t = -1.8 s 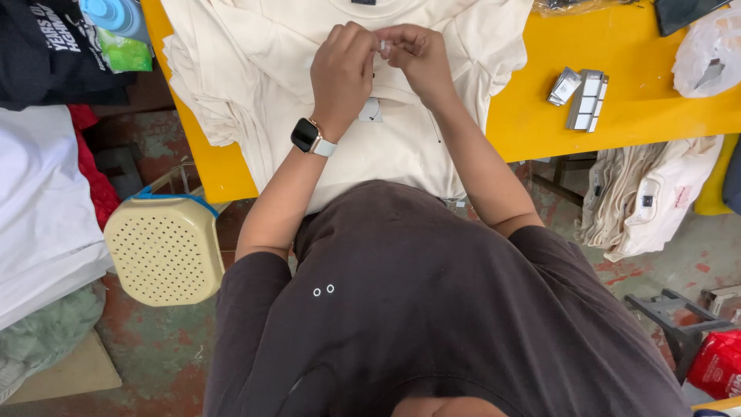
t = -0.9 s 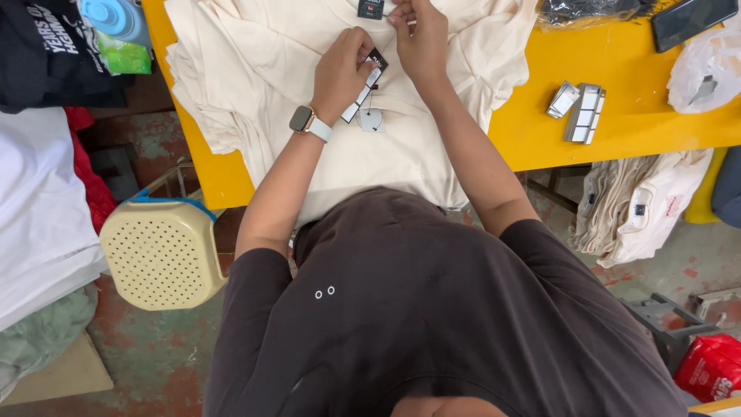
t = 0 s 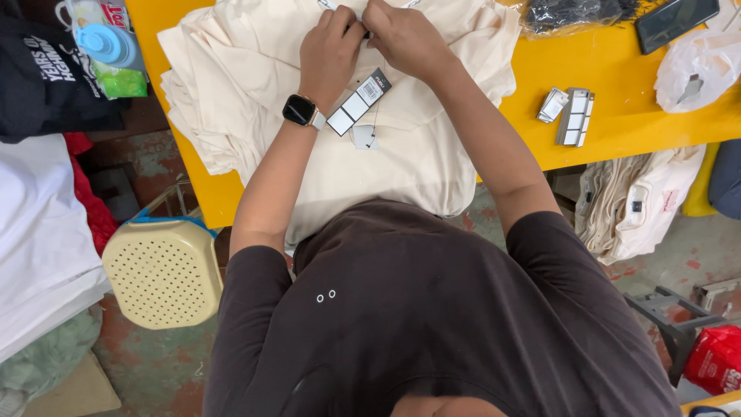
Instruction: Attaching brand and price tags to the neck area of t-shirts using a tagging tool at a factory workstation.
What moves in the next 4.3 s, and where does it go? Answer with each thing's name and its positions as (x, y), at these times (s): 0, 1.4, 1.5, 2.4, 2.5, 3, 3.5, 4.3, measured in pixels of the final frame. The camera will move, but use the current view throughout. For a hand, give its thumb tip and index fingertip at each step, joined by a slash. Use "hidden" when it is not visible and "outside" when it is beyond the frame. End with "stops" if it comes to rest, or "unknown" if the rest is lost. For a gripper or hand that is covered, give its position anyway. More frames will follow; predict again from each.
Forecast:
long black-and-white hang tag: (358, 102) (357, 79) (355, 96) (336, 88) (337, 89) (339, 89) (347, 105) (364, 89)
left hand: (351, 32)/(358, 32) (364, 88)/(372, 90) (354, 80)/(360, 77) (321, 47)/(327, 47) (320, 48)/(331, 45) (329, 53)/(341, 54) (335, 66)/(344, 81) (285, 68)/(303, 64)
right hand: (377, 34)/(382, 29) (345, 25)/(346, 13) (345, 24)/(342, 24) (340, 32)/(320, 32) (338, 32)/(323, 26) (339, 39)/(329, 33) (355, 60)/(335, 64) (439, 17)/(435, 3)

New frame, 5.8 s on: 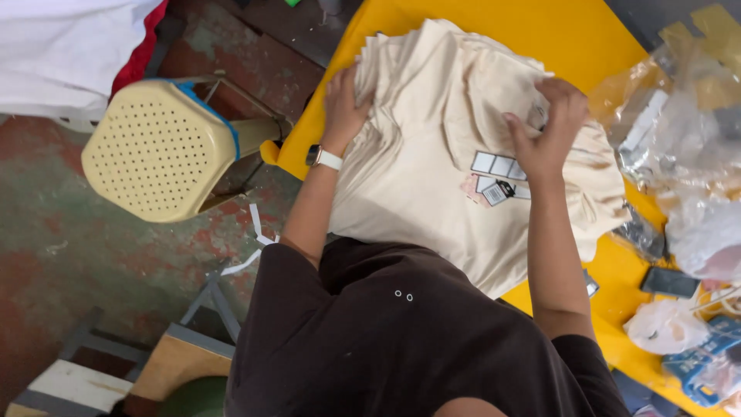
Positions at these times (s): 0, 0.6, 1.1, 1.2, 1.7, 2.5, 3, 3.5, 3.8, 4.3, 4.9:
stack of cream t-shirts: (463, 156) (458, 153) (470, 156) (463, 162) (457, 171) stops
metal thread snips: hidden (382, 46) (359, 21) outside (554, 121) (560, 119) (564, 124) (563, 135) (564, 137) (572, 137) (561, 136)
left hand: (374, 90)/(358, 60) (384, 102)/(385, 84) (346, 29)/(348, 15) outside (550, 131)/(554, 116) (567, 128)/(559, 118) (560, 132)/(556, 118) (561, 142)/(550, 131) (558, 142)/(547, 133) (569, 139)/(549, 133) (555, 141)/(549, 131)
right hand: (508, 115)/(537, 85) (462, 126)/(437, 84) (617, 165)/(618, 173) (562, 197)/(563, 201) (574, 150)/(578, 146) (563, 150)/(568, 151) (570, 135)/(577, 138) (566, 141)/(573, 141) (563, 141)/(569, 141) (565, 143)/(570, 141) (590, 146)/(589, 148)

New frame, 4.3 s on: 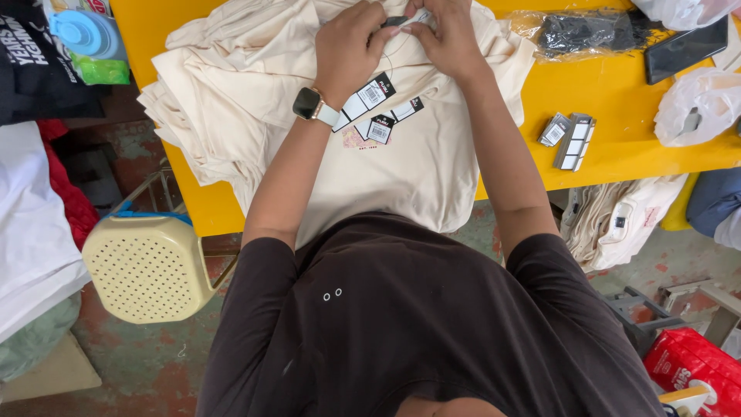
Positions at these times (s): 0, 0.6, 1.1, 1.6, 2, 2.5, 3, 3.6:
stack of cream t-shirts: (351, 122) (351, 122) (351, 122) (358, 122) (358, 134) (358, 136) (350, 130) (350, 130)
metal thread snips: (389, 23) (382, 27) (395, 30) (303, 14) (298, 57) (249, 16) (494, 134) (447, 118)
stack of small barcode tags: (553, 130) (553, 130) (553, 130) (553, 130) (553, 130) (553, 130) (548, 123) (521, 116)
stack of long hang tags: (575, 141) (575, 141) (575, 141) (575, 141) (575, 141) (575, 141) (589, 133) (602, 155)
left hand: (396, 24)/(375, 33) (389, 34)/(374, 31) (401, 38)/(381, 39) (307, 38)/(296, 24) (289, 101)/(300, 84) (288, 57)/(283, 51) (500, 160)/(511, 145) (556, 139)/(548, 141)
right hand: (407, 23)/(409, 17) (427, 8)/(427, 13) (420, 18)/(417, 25) (442, 24)/(452, 28) (443, 98)/(448, 97) (466, 79)/(467, 86) (550, 144)/(575, 117) (600, 153)/(625, 130)

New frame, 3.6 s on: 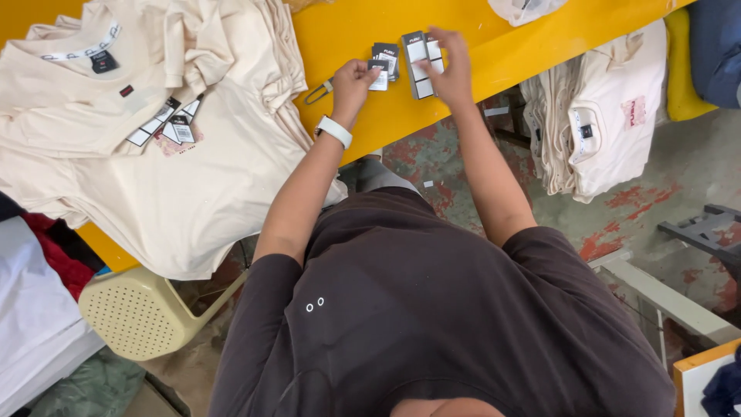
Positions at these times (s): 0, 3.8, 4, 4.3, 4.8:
brand and barcode tag pair: (379, 76) (332, 106) (313, 96) (288, 90) (229, 103)
left hand: (378, 68)/(370, 73) (333, 82)/(324, 63) (309, 71)/(302, 53) (279, 66)/(264, 51) (232, 98)/(231, 85)

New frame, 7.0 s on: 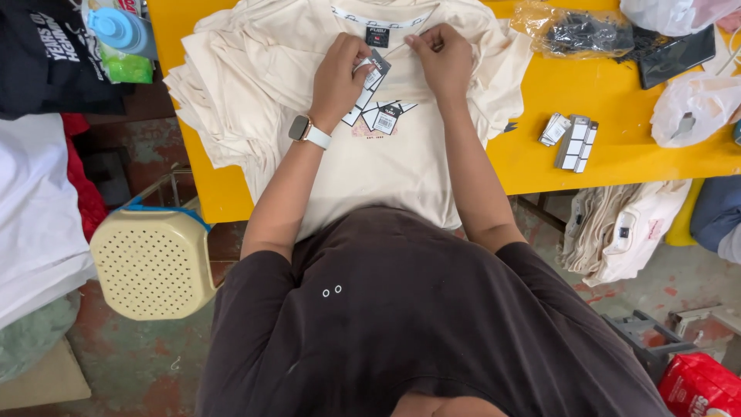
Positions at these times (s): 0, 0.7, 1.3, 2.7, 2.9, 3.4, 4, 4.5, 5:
brand and barcode tag pair: (368, 83) (367, 85) (371, 89) (371, 89) (386, 60) (376, 95) stops
left hand: (371, 66)/(367, 57) (370, 67)/(366, 58) (355, 51)/(365, 26) (409, 89)/(412, 98) (415, 74)/(419, 75) (357, 45)/(363, 43) (361, 45)/(366, 63) (361, 44)/(368, 60) (363, 59)/(370, 69)
right hand: (407, 36)/(424, 47) (405, 45)/(399, 45) (402, 48)/(399, 34) (353, 21)/(347, 24) (344, 5)/(370, 8) (377, 35)/(367, 31) (377, 38)/(369, 32) (378, 39)/(371, 35) (377, 50)/(361, 53)

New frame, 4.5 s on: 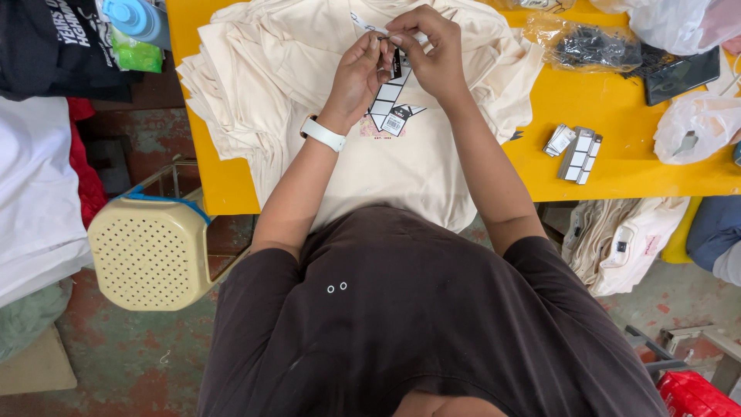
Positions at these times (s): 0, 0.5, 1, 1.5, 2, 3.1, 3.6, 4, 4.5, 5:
stack of cream t-shirts: (362, 116) (362, 116) (366, 113) (372, 128) (381, 131) stops
brand and barcode tag pair: (389, 86) (387, 86) (388, 69) (368, 120) stops
long black-and-white hang tag: hidden hidden hidden hidden hidden (585, 156) (628, 172) (550, 162) (527, 182) (567, 158)
small barcode price tag: hidden hidden hidden hidden hidden (539, 199) (583, 240) (552, 140) (523, 182) (570, 150)
stack of small barcode tags: (559, 140) (559, 140) (559, 140) (559, 140) (564, 140) (584, 142) stops
stack of long hang tags: (580, 155) (580, 155) (580, 155) (580, 155) (597, 162) stops
left hand: (377, 37)/(383, 54) (378, 52)/(385, 63) (408, 82)/(371, 56) (340, 75)/(365, 39) (443, 164)/(451, 147) (538, 199)/(535, 196) (588, 234)/(579, 230) (551, 154)/(546, 147) (525, 179)/(513, 177) (569, 144)/(574, 119)
right hand: (395, 33)/(389, 28) (394, 43)/(378, 45) (457, 10)/outside (447, 133)/(442, 133) (549, 141)/(581, 124) (591, 142)/(612, 135) (641, 154)/(651, 150) (586, 116)/(581, 113) unknown

